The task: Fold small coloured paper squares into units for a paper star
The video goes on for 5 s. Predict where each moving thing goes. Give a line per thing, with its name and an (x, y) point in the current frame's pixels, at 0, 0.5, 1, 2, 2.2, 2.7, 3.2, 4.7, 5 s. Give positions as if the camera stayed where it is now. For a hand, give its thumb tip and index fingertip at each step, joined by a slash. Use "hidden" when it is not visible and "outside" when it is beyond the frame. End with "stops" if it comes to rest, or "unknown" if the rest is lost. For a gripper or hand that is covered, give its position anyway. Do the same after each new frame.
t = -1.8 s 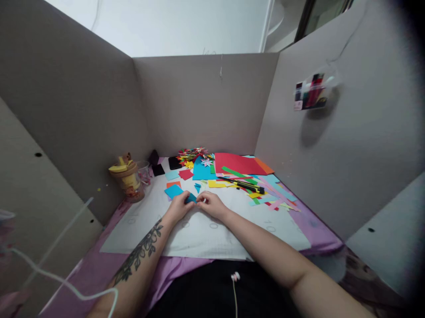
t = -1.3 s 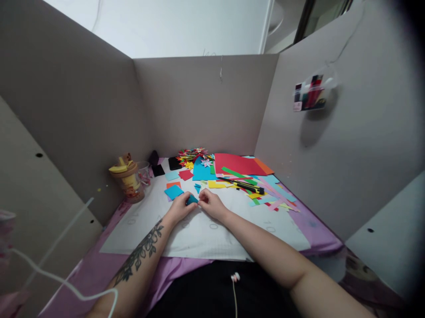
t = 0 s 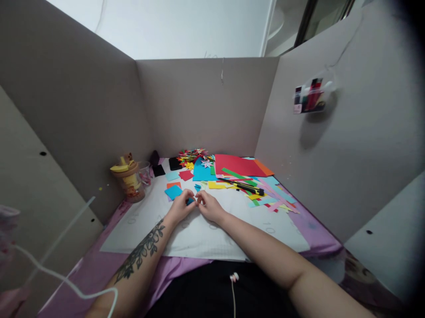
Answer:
small folded blue paper square: (192, 201) (199, 195) (200, 197) (202, 200) (203, 199) (203, 195) (202, 196) (198, 201) (196, 196)
left hand: (196, 202)/(193, 197) (197, 203)/(195, 194) (195, 199)/(196, 198) (197, 204)/(199, 204) (197, 203)/(200, 203) (196, 202)/(201, 198) (197, 200)/(195, 201) (193, 196)/(189, 191) (189, 194)/(185, 189)
right hand: (200, 205)/(196, 198) (201, 202)/(201, 194) (202, 200)/(201, 197) (204, 202)/(204, 199) (204, 200)/(205, 198) (203, 201)/(203, 197) (201, 202)/(202, 199) (204, 197)/(204, 199) (207, 190)/(208, 192)

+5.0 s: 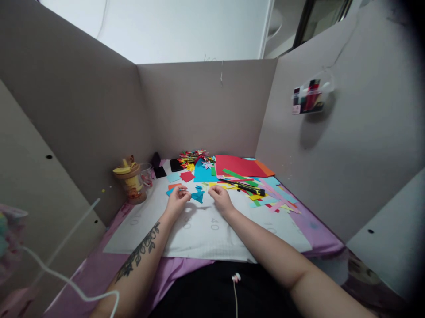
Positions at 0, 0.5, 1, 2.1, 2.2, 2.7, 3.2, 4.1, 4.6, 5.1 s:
left hand: (191, 194)/(186, 190) (194, 196)/(190, 191) (197, 201)/(199, 203) (197, 200)/(196, 204) (197, 200)/(196, 203) (198, 199)/(195, 200) (197, 199)/(196, 199) (195, 199)/(195, 197) (193, 198)/(195, 199) (197, 199)/(194, 197)
right hand: (209, 191)/(209, 193) (202, 197)/(205, 200) (202, 200)/(202, 203) (201, 199)/(203, 200) (201, 200)/(203, 200) (200, 198)/(202, 197) (202, 200)/(202, 196) (202, 198)/(201, 196) (203, 202)/(200, 203) (208, 197)/(205, 199)

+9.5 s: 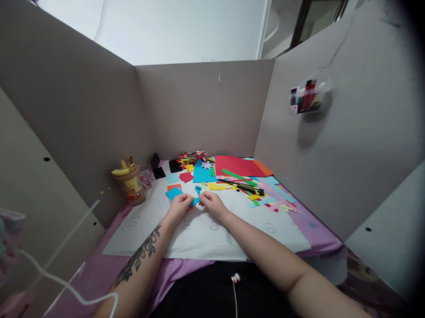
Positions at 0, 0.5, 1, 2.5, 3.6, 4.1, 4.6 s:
right hand: (200, 197)/(200, 202) (202, 195)/(203, 200) (200, 204)/(196, 193) (199, 198)/(200, 196) (201, 199)/(200, 201) stops

